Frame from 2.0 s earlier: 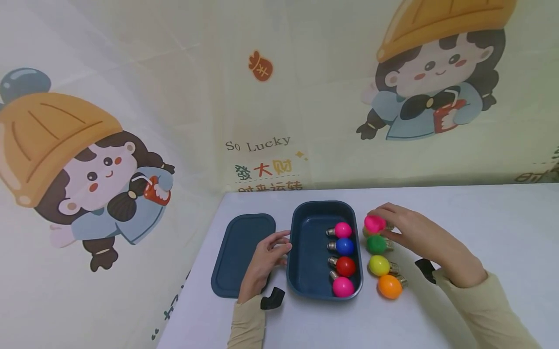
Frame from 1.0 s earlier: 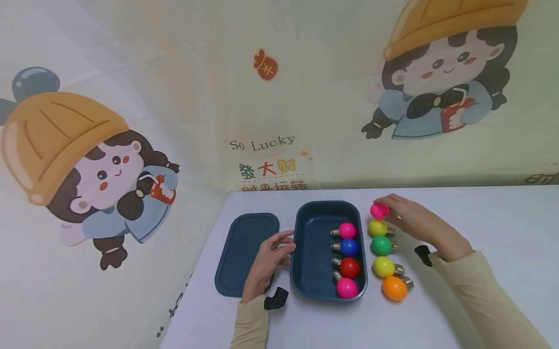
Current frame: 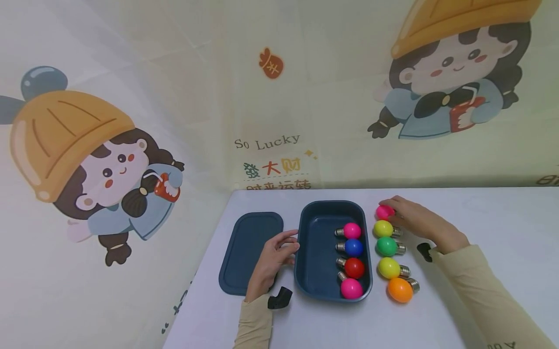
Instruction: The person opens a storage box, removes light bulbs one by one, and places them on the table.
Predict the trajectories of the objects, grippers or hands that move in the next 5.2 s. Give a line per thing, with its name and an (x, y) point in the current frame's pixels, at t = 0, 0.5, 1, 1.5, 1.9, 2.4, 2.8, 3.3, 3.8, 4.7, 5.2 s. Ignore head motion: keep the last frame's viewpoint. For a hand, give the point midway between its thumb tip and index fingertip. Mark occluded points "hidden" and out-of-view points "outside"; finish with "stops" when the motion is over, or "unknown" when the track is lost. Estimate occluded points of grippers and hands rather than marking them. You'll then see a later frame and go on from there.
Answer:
pink light bulb: (351, 231) (351, 231) (351, 231) (351, 231) (351, 231) (351, 231) (351, 231) (351, 231) (349, 231) (348, 225) (356, 220)
right hand: (385, 218) (385, 217) (386, 215) (383, 216) (374, 219) (361, 224) (353, 229) (347, 233) (346, 235) (346, 233) (355, 229)

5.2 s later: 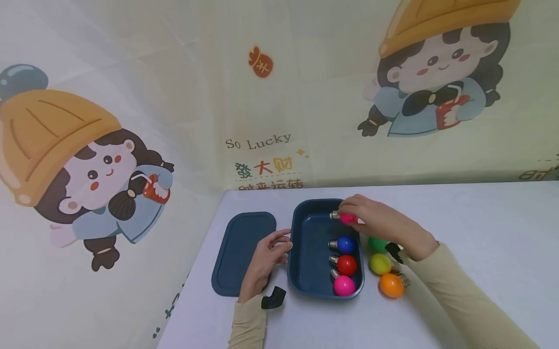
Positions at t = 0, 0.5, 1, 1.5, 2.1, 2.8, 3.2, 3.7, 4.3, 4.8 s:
pink light bulb: (348, 217) (369, 213) (385, 213) (398, 216) (412, 221) (416, 225) stops
right hand: (347, 226) (369, 224) (383, 223) (397, 226) (409, 232) (412, 235) (409, 232) (395, 231) (375, 237) (360, 239)

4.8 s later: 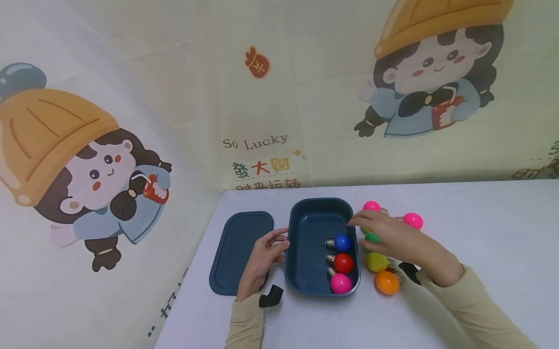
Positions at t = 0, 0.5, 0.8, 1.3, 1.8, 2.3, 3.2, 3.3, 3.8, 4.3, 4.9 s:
blue light bulb: (341, 243) (341, 243) (341, 243) (342, 245) (338, 244) (336, 242) (342, 235) (343, 235) (352, 231) (371, 228) (393, 229)
right hand: (357, 240) (346, 245) (343, 246) (340, 249) (338, 248) (334, 248) (342, 243) (343, 244) (354, 241) (373, 237) (393, 237)

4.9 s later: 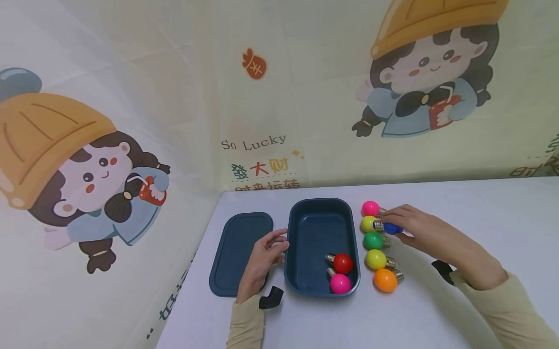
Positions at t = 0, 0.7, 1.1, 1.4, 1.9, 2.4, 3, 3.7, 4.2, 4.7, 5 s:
blue light bulb: (391, 228) (408, 233) (413, 235) stops
right hand: (391, 236) (406, 241) (411, 244) (412, 246) (413, 248) (413, 248) (409, 244) (388, 252) (375, 253) (359, 257) (351, 261)

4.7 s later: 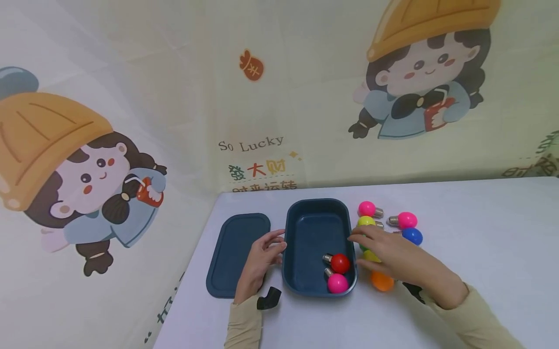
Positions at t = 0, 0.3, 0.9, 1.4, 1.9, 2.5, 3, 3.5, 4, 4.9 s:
red light bulb: (340, 264) (340, 264) (340, 264) (335, 264) (333, 260) (334, 251) (344, 247) (364, 245) (388, 246) (407, 257)
right hand: (356, 257) (348, 261) (336, 268) (332, 269) (330, 266) (334, 259) (344, 255) (364, 254) (389, 257) (407, 269)

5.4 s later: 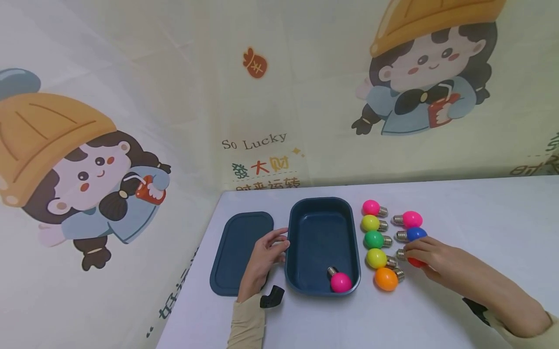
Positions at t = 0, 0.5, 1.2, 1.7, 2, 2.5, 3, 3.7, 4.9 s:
right hand: (415, 274) (418, 275) (411, 268) (393, 266) (383, 267) (368, 267) (348, 270) (332, 278) (330, 283)

